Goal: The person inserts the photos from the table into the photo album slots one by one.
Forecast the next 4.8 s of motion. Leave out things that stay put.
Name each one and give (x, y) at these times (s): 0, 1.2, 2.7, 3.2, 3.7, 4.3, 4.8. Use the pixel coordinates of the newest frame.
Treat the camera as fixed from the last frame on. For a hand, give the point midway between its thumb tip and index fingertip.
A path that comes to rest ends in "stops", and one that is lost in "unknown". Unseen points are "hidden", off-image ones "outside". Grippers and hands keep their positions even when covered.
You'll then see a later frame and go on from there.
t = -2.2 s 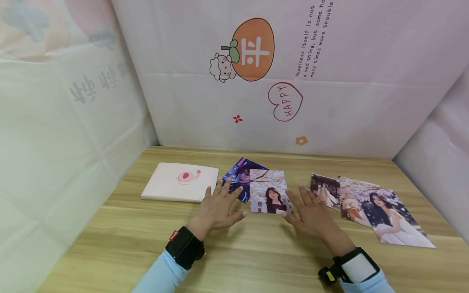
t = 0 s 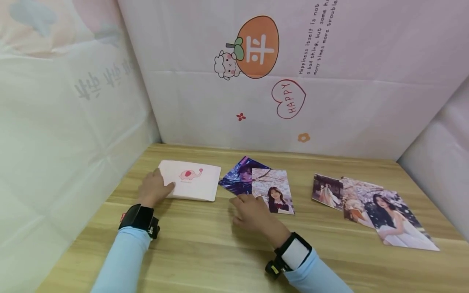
pale pink photo album with elephant cover: (185, 180) (186, 181) (183, 178) (190, 173) (192, 169) (198, 163) (230, 170)
left hand: (170, 178) (161, 187) (157, 178) (164, 172) (165, 168) (166, 165) (195, 173)
right hand: (236, 208) (237, 209) (240, 205) (249, 201) (259, 199) (263, 197) (286, 198)

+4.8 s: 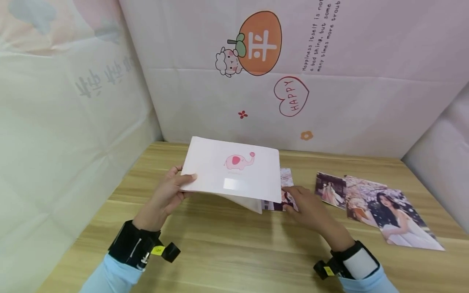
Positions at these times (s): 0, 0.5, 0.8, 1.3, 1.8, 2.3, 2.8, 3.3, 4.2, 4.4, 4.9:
pale pink photo album with elephant cover: (232, 170) (265, 194) (280, 217) (277, 238) (276, 245) stops
left hand: (196, 172) (223, 194) (238, 210) (242, 231) (241, 243) (243, 235) (246, 237) (242, 241) (262, 265) (258, 274) (259, 269)
right hand: (288, 198) (315, 206) (328, 211) (332, 212) (332, 214) (330, 215) (328, 219) (326, 225) (336, 257) stops

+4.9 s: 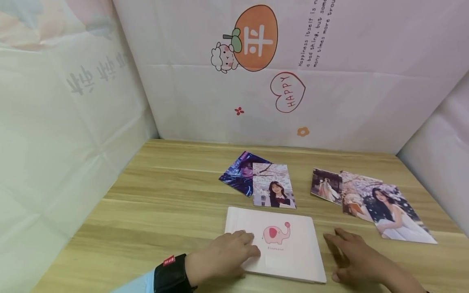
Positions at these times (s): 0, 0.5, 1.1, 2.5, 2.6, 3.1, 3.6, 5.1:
pale pink photo album with elephant cover: (273, 243) (272, 239) (273, 240) (271, 232) (270, 232) (266, 235) (261, 234) (230, 230)
left hand: (256, 266) (256, 258) (259, 259) (253, 231) (253, 229) (247, 220) (222, 211) (155, 214)

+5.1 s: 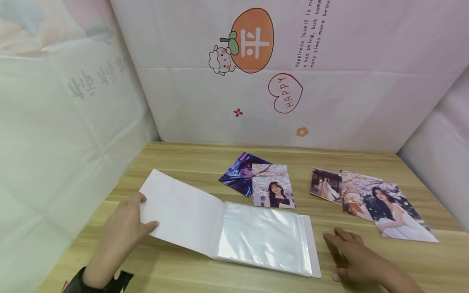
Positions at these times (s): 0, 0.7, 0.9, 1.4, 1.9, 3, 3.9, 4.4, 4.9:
left hand: (155, 215) (164, 227) (166, 232) (172, 237) (173, 238) (173, 240) (191, 237) stops
right hand: (333, 256) (333, 256) (333, 256) (333, 256) (333, 256) (307, 202) (292, 196) (294, 196) (296, 192)

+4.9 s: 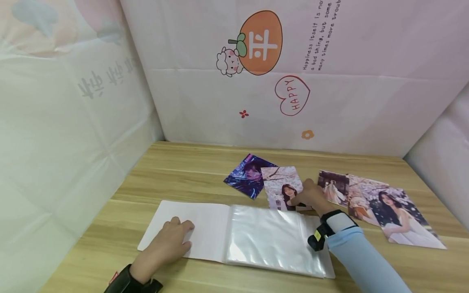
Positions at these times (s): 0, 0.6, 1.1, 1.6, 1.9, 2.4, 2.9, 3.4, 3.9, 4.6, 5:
photo of girl in school uniform under cherry blossoms: (284, 189) (286, 185) (289, 177) (291, 176) (284, 185) (274, 205) (271, 208) (264, 215) (255, 221) (247, 217) (243, 219)
left hand: (197, 237) (198, 238) (201, 236) (213, 230) (223, 231) (225, 240) (227, 226) (234, 204) (237, 205) (229, 206) (225, 207)
right hand: (302, 195) (309, 192) (311, 185) (313, 188) (308, 197) (300, 216) (298, 218) (291, 226) (283, 231) (302, 221) (323, 245)

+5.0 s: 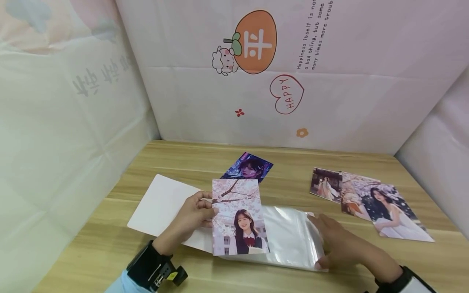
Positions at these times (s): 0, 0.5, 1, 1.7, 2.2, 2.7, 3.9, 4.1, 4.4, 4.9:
photo of girl in school uniform under cherry blossoms: (239, 216) (237, 218) (214, 204) (189, 204) (194, 204) (197, 207) (202, 213) (202, 214) (203, 218) (208, 222)
left hand: (221, 204) (219, 207) (198, 207) (177, 210) (182, 211) (186, 212) (178, 212) (178, 213) (179, 213) (184, 217)

